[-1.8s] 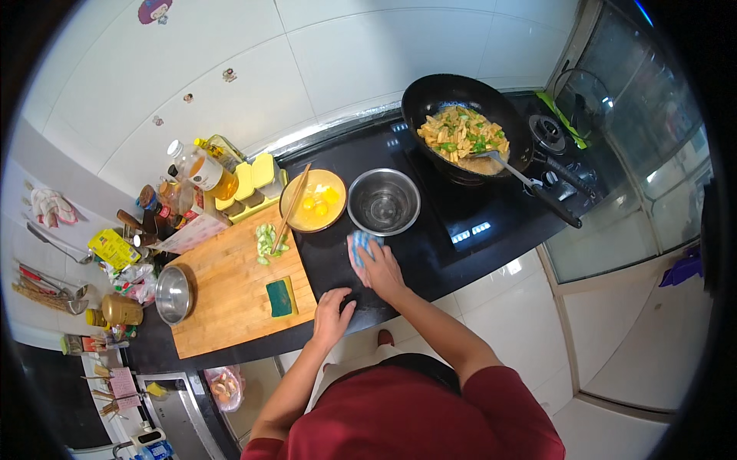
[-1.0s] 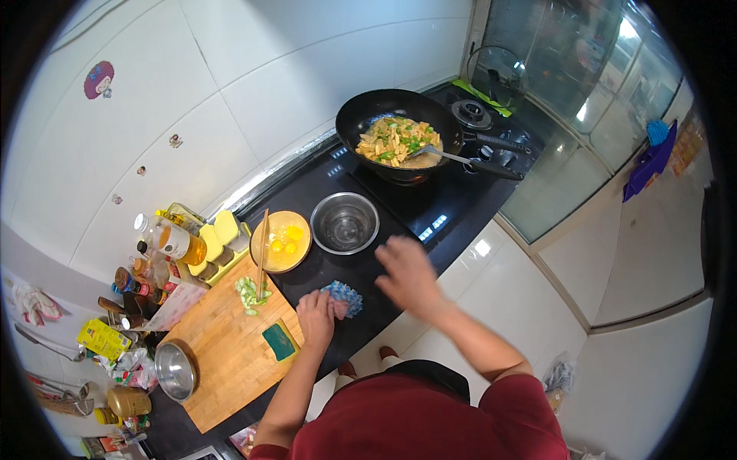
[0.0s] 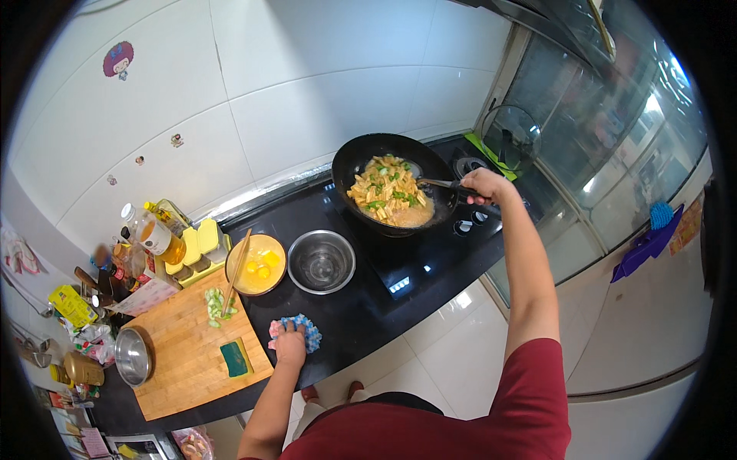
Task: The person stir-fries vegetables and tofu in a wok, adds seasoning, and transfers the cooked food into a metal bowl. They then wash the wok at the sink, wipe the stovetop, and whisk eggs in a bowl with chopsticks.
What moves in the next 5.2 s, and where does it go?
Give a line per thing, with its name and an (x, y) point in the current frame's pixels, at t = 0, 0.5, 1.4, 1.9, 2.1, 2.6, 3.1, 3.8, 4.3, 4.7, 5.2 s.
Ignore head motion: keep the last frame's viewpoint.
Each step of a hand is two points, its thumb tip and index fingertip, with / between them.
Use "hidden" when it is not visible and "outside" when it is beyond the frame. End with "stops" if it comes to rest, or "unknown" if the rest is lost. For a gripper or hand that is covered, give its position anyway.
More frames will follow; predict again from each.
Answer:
metal spatula with black handle: (449, 185) (430, 202) (418, 161) (448, 185) (463, 204) (429, 154) (460, 168) (425, 209) (456, 213) (448, 214) (448, 214)
left hand: (297, 338)/(300, 329) (299, 339)/(301, 329) (299, 337)/(299, 329) (299, 335)/(299, 327) (295, 337)/(296, 329) (295, 336)/(297, 328) (296, 335)/(297, 328) (295, 334)/(298, 327) (295, 337)/(296, 327) (306, 334)/(292, 319) (311, 327)/(298, 316)
right hand: (462, 183)/(461, 190) (472, 219)/(465, 200) (439, 167)/(436, 167) (493, 197)/(476, 182) (511, 208)/(496, 198) (461, 173)/(453, 158) (501, 178)/(486, 169) (460, 213)/(452, 205) (494, 228)/(485, 216) (480, 241)/(478, 216) (350, 331)/(359, 327)

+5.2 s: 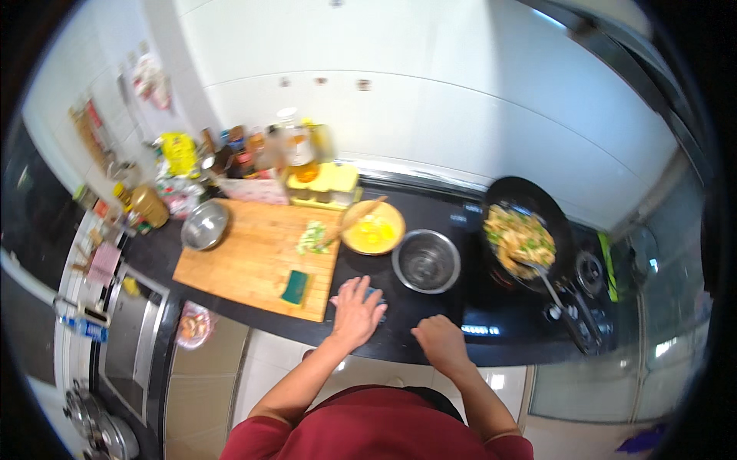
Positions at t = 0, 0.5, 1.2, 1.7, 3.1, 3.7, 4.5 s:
clear seasoning bag with pink print: (182, 201) (182, 201) (182, 201) (176, 205) (411, 295) (588, 267) (582, 239)
left hand: (382, 308)/(379, 292) (256, 260)/(254, 246) (184, 216)/(181, 206) (166, 201)/(168, 199) (382, 297)/(389, 295) (379, 307)/(390, 295) (367, 302)/(378, 293)
right hand: (414, 333)/(423, 335) (295, 291)/(293, 287) (242, 267)/(238, 265) (247, 266)/(247, 263) (431, 328)/(387, 299) (571, 282)/(581, 278) (566, 252)/(578, 252)

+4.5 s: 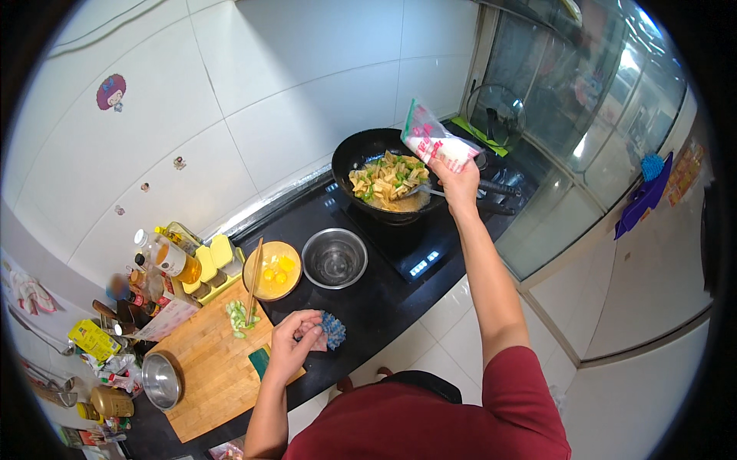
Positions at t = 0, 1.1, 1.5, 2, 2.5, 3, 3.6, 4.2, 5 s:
clear seasoning bag with pink print: (438, 140) (450, 142) (443, 148) (451, 147) (452, 154) (448, 151) (451, 147) (450, 150) (454, 155)
left hand: (318, 329)/(319, 316) (337, 320)/(337, 306) (351, 321)/(353, 306) (396, 243)/(400, 231) (425, 151)/(424, 154) (437, 166)/(430, 154) (443, 168)/(419, 150) (440, 173)/(415, 157) (452, 182)/(425, 161)
right hand: (432, 161)/(442, 152) (447, 159)/(450, 156) (441, 162)/(445, 158) (451, 160)/(452, 158) (456, 165)/(451, 164) (451, 162)/(450, 157) (452, 162)/(452, 156) (448, 164)/(449, 159) (454, 169)/(452, 167)

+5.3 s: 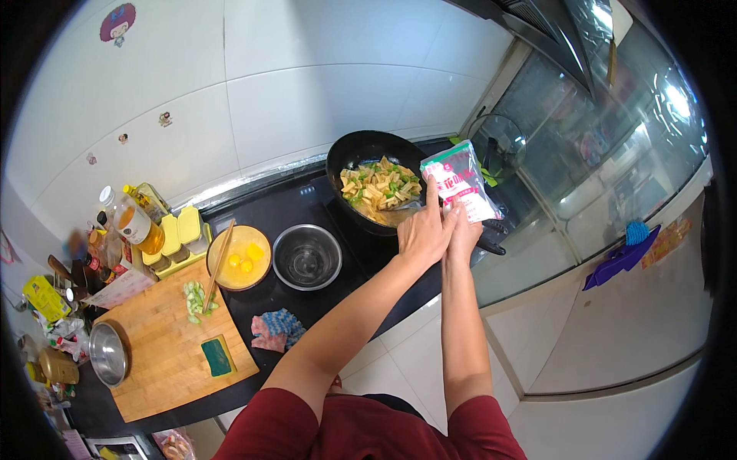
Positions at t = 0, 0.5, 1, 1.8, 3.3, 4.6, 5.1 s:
clear seasoning bag with pink print: (459, 184) (456, 182) (461, 186) (458, 187) (138, 342) (74, 349) (72, 350)
left hand: (456, 213)/(432, 188) (457, 214)/(423, 182) (450, 209)/(425, 177) (446, 213)/(424, 188) (100, 334)/(101, 336) (65, 350)/(67, 354) (83, 351)/(80, 350)
right hand: (459, 197)/(458, 194) (457, 197)/(457, 195) (461, 201)/(463, 195) (460, 200)/(459, 196) (155, 349)/(149, 347) (105, 301)/(107, 292) (76, 292)/(72, 275)

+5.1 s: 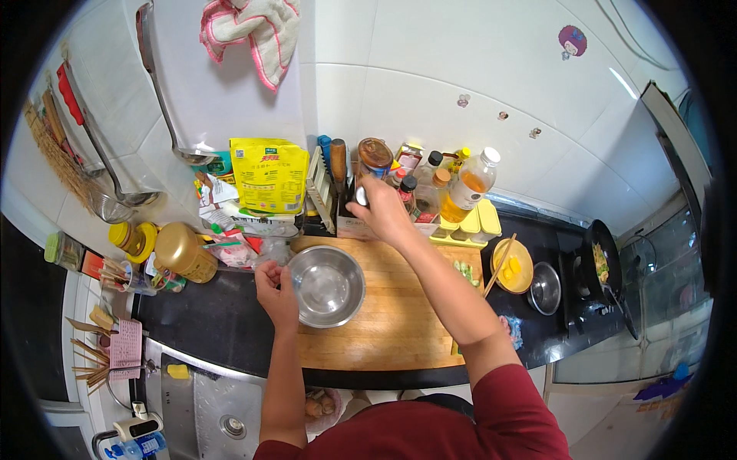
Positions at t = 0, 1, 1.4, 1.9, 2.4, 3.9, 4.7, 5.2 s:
glass spice jar with dark label: hidden hidden hidden (382, 218) (506, 301) (631, 279) (624, 270) (626, 265)
black jar lid: hidden hidden hidden (399, 200) (531, 289) (628, 332) (624, 331) (622, 328)
small white-capped shaker: (363, 198) (332, 196) stops
left hand: (285, 268)/(275, 263) (337, 262)/(308, 242) (345, 271)/(321, 248) (379, 274)/(348, 241) (482, 311)/(483, 278) (603, 282)/(607, 260) (597, 269)/(601, 249) (599, 265)/(602, 245)
right hand: (354, 205)/(362, 183) (363, 205)/(369, 190) (359, 206)/(365, 197) (390, 206)/(411, 193) (508, 282)/(515, 282) (610, 341)/(617, 318) (607, 341)/(613, 319) (606, 339)/(611, 316)

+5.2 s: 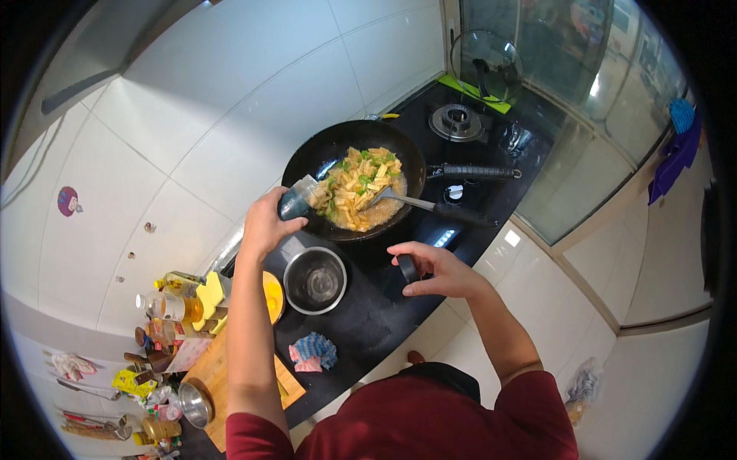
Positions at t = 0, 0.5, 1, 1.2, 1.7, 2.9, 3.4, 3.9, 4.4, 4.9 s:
glass spice jar with dark label: (299, 198) (301, 197) (303, 199) (303, 203) (277, 217) (192, 414) (178, 414) (180, 407) (158, 358) hidden
black jar lid: (408, 268) (407, 269) (410, 273) (410, 274) (398, 267) (179, 406) (164, 409) (167, 400) (152, 353) hidden
left hand: (303, 223)/(288, 195) (303, 222)/(288, 194) (305, 225)/(290, 196) (306, 227)/(290, 198) (298, 233)/(279, 210) (211, 418)/(194, 399) (196, 413)/(179, 400) (196, 406)/(180, 395) (195, 406)/(178, 401) (208, 409)/(194, 402)
right hand: (407, 297)/(391, 254) (407, 298)/(390, 254) (409, 300)/(391, 255) (410, 301)/(392, 257) (395, 293)/(382, 248) (178, 414)/(175, 390) (163, 416)/(157, 395) (171, 407)/(162, 390) (160, 358)/(149, 346) (175, 366)/(172, 360)

